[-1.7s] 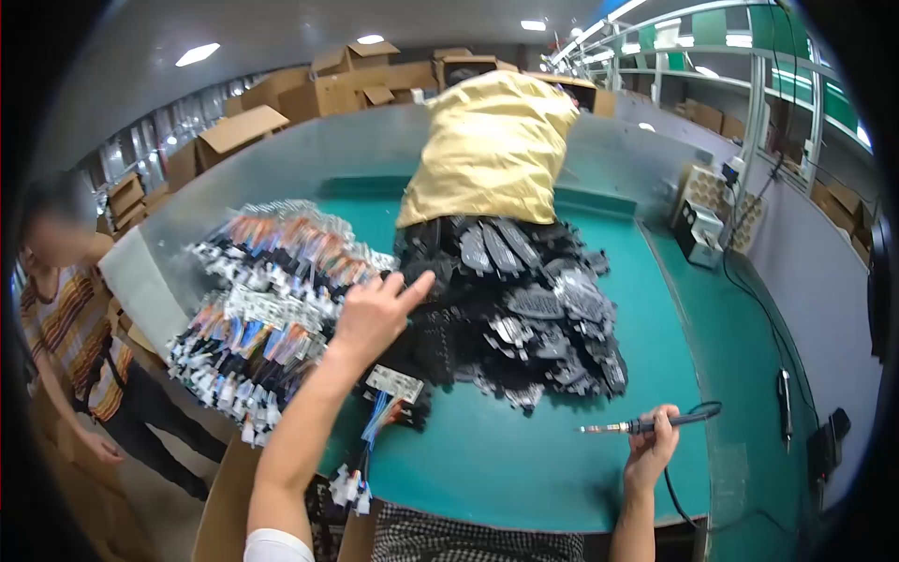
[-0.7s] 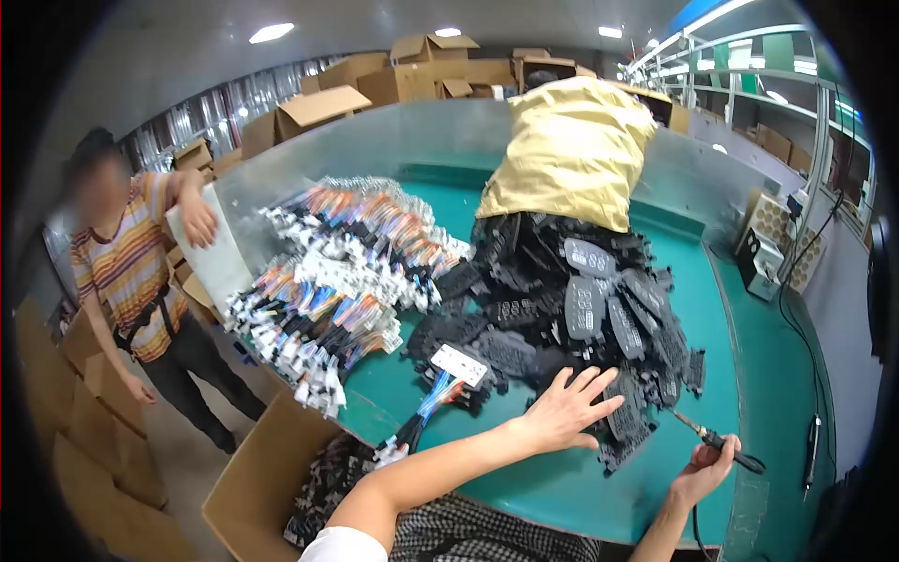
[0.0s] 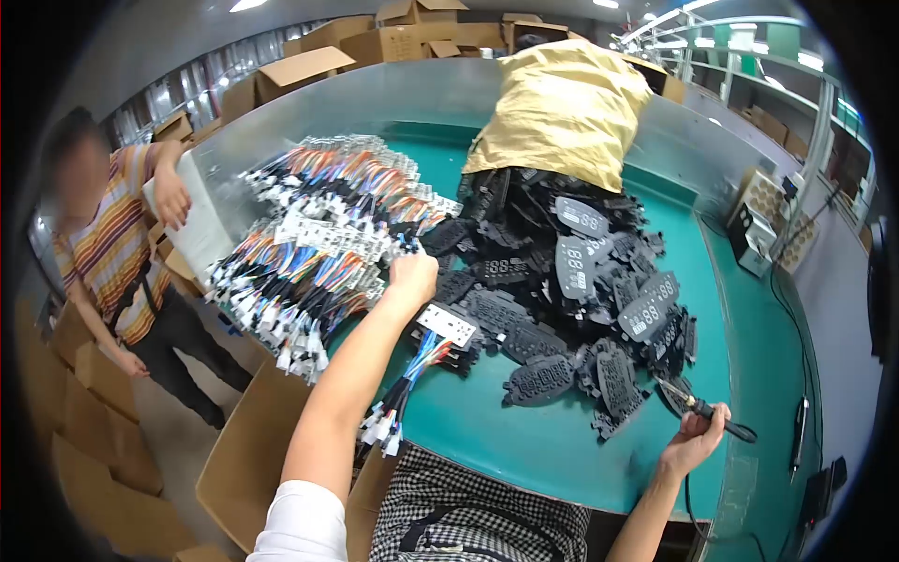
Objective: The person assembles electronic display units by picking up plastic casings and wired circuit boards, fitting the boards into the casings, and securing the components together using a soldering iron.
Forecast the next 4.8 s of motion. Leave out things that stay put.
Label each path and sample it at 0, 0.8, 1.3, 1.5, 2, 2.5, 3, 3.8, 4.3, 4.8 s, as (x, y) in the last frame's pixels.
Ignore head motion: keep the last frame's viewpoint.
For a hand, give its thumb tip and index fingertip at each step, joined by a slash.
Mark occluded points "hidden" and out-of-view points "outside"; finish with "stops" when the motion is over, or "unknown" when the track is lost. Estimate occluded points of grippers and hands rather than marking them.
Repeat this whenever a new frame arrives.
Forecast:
soldering iron: (702, 409) (703, 409) (701, 411) (701, 410) (702, 412) (702, 410) (701, 410) (703, 411) (689, 415) (647, 431)
black plastic casing: (541, 379) (541, 379) (541, 379) (541, 379) (541, 379) (541, 379) (541, 379) (541, 379) (547, 442) (553, 447)
left hand: (431, 282)/(422, 277) (517, 295)/(511, 292) (461, 294)/(438, 275) (465, 288)/(445, 273) (476, 278)/(470, 271) (438, 256)/(434, 249) (452, 220)/(454, 222) (537, 382)/(538, 339) (532, 462)/(547, 437) (542, 470)/(544, 431)
right hand: (725, 407)/(718, 407) (728, 409)/(720, 410) (724, 408)/(716, 408) (721, 408)/(716, 407) (722, 407)/(717, 407) (722, 407)/(711, 416) (723, 409)/(720, 406) (727, 408)/(716, 412) (709, 405)/(703, 408) (656, 416)/(659, 419)

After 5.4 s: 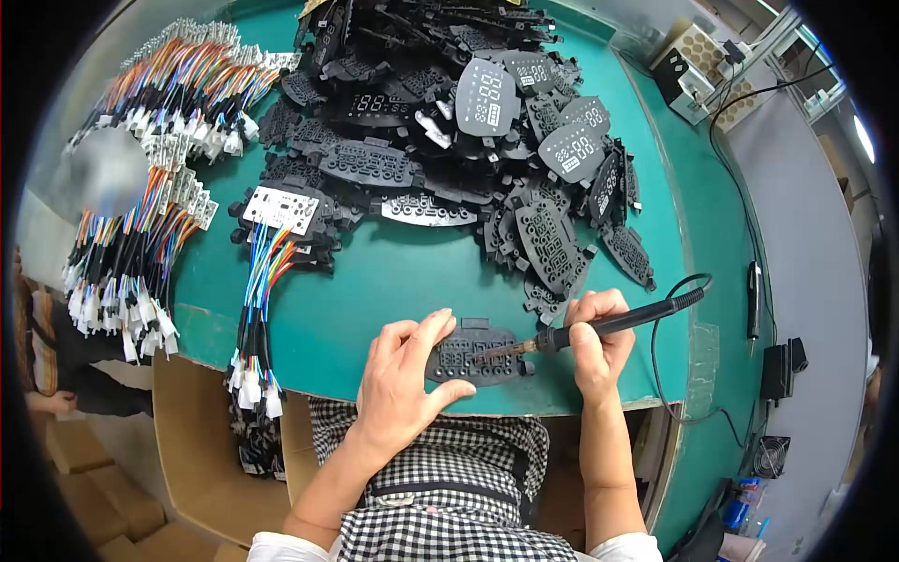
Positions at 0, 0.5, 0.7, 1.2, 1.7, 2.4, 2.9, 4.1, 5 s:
soldering iron: (576, 333) (570, 331) (570, 334) (572, 334) (586, 335) (626, 314) (626, 308) (636, 300) (631, 303)
white circuit board with wires: hidden hidden hidden hidden hidden hidden hidden (99, 290) (482, 358)
left hand: (467, 389)/(445, 312) (467, 389)/(444, 310) (467, 390)/(443, 311) (466, 390)/(444, 309) (469, 394)/(445, 317) (82, 204)/(90, 167) (109, 178)/(123, 151) (83, 360)/(61, 303) (432, 382)/(471, 355)
right hand: (569, 327)/(582, 320) (567, 323)/(579, 317) (566, 325)/(580, 320) (567, 326)/(581, 319) (587, 316)/(597, 319) (660, 287)/(647, 300) (650, 281)/(644, 293) (655, 283)/(647, 276) (655, 283)/(648, 293)

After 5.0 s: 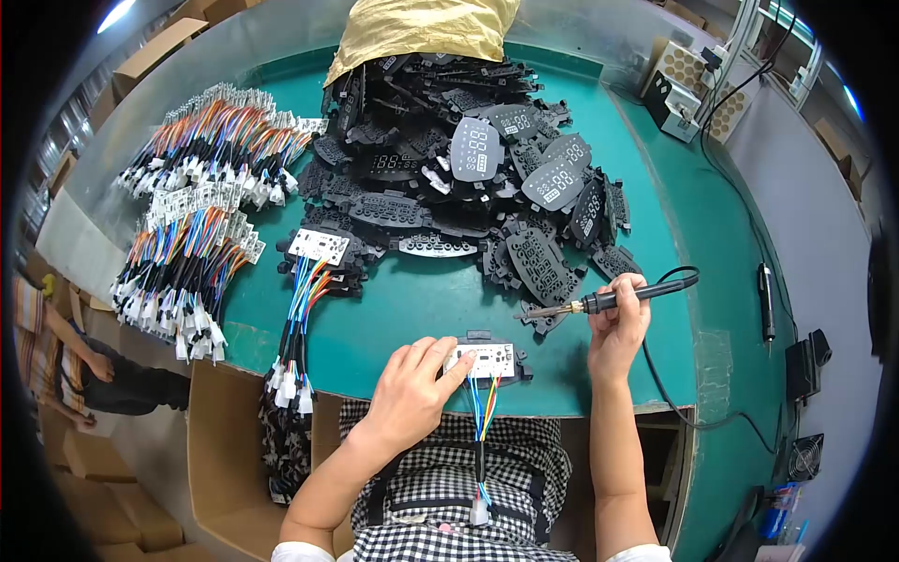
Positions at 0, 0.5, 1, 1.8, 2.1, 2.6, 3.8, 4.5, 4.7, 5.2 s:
soldering iron: (607, 301) (603, 302) (600, 303) (579, 325) (572, 327) (572, 330) hidden (563, 316) stops
left hand: (439, 382)/(470, 356) (432, 370)/(462, 346) (511, 407)/(475, 352) (486, 392)/(481, 361) (483, 389)/(480, 361) (481, 388)/(479, 362) (485, 391)/(479, 362) (479, 391)/(479, 362) stops
right hand: (625, 279)/(622, 290) (623, 280)/(620, 291) (619, 280)/(617, 290) (587, 308)/(593, 309) (579, 312)/(588, 314) (578, 317)/(587, 316) unknown

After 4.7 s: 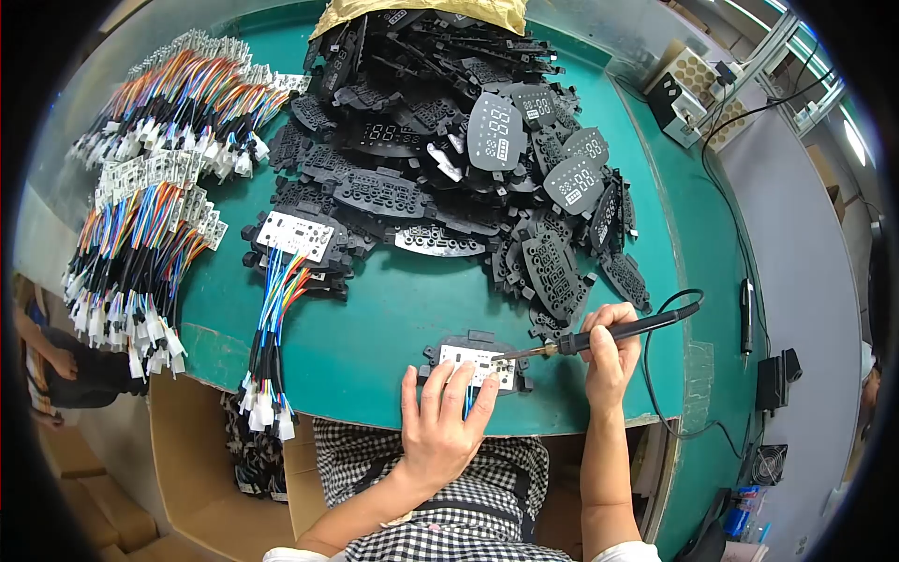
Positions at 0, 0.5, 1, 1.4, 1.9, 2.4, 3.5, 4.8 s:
soldering iron: (584, 340) (584, 338) (583, 338) (584, 340) (585, 340) (553, 331) (542, 335) (559, 337)
right hand: (593, 330)/(601, 326) (589, 330)/(599, 324) (589, 330)/(598, 325) (589, 330)/(598, 325) (589, 330)/(600, 328) (561, 317)/(570, 314) (541, 324)/(551, 321) (565, 326)/(574, 323)

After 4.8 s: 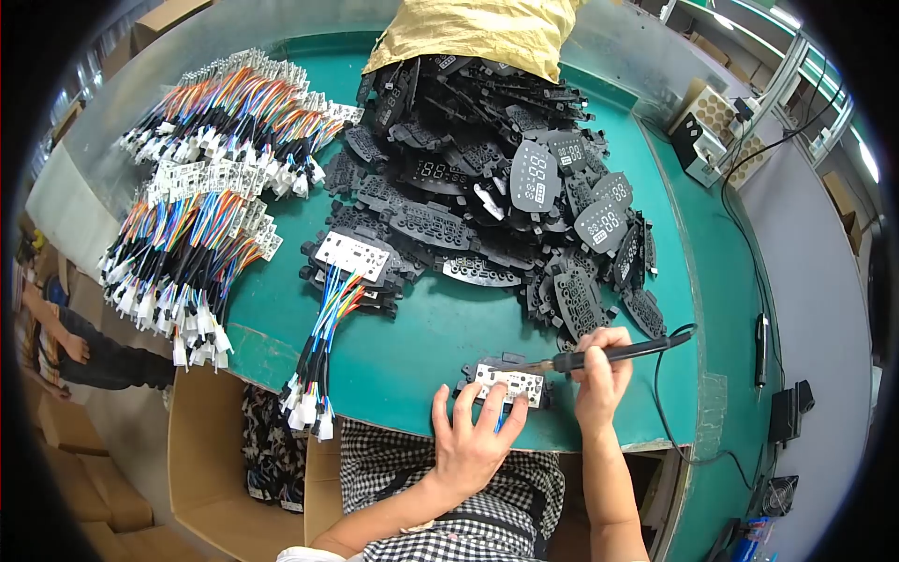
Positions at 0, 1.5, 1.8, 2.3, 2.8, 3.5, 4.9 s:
soldering iron: (583, 358) (575, 365) (575, 364) (573, 366) (604, 364) (673, 355) (605, 372)
black plastic casing: (508, 384) (508, 383) (508, 384) (508, 385) (508, 386) (345, 256) (345, 256)
white circuit board with wires: (508, 386) (508, 386) (508, 386) (508, 387) (508, 388) (345, 254) (344, 254)
black plastic casing: (431, 225) (431, 225) (431, 225) (431, 225) (431, 225) (431, 225) (522, 391)
left hand: (502, 429)/(521, 399) (475, 389)/(475, 378) unknown
right hand: (589, 348)/(596, 347) (571, 356)/(579, 354) (571, 356)/(579, 354) (570, 357)/(579, 355) (619, 352)/(622, 353) (694, 344)/(686, 349) (603, 361)/(612, 360)

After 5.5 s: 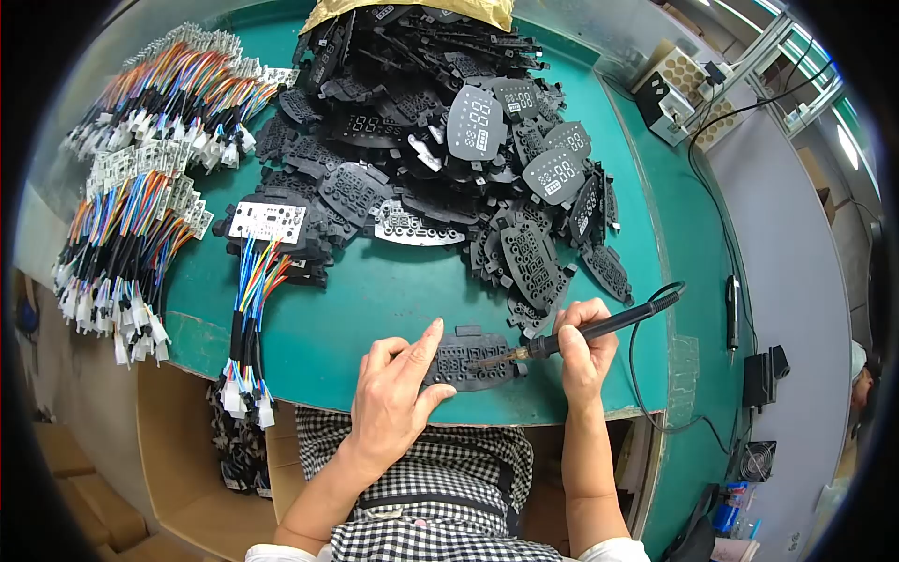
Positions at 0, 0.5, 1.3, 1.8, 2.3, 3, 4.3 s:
soldering iron: (559, 340) (558, 342) (630, 328) (632, 322) (626, 320) (623, 323) (617, 323)
left hand: (448, 392)/(440, 322) (447, 392)/(439, 322) (73, 200)/(84, 169) (98, 180)/(109, 160) unknown
right hand: (559, 329)/(571, 330) (558, 330)/(569, 329) (652, 308)/(643, 316) (646, 302)/(639, 313) (642, 304)/(644, 305) (644, 306)/(639, 312) (636, 306)/(631, 312)

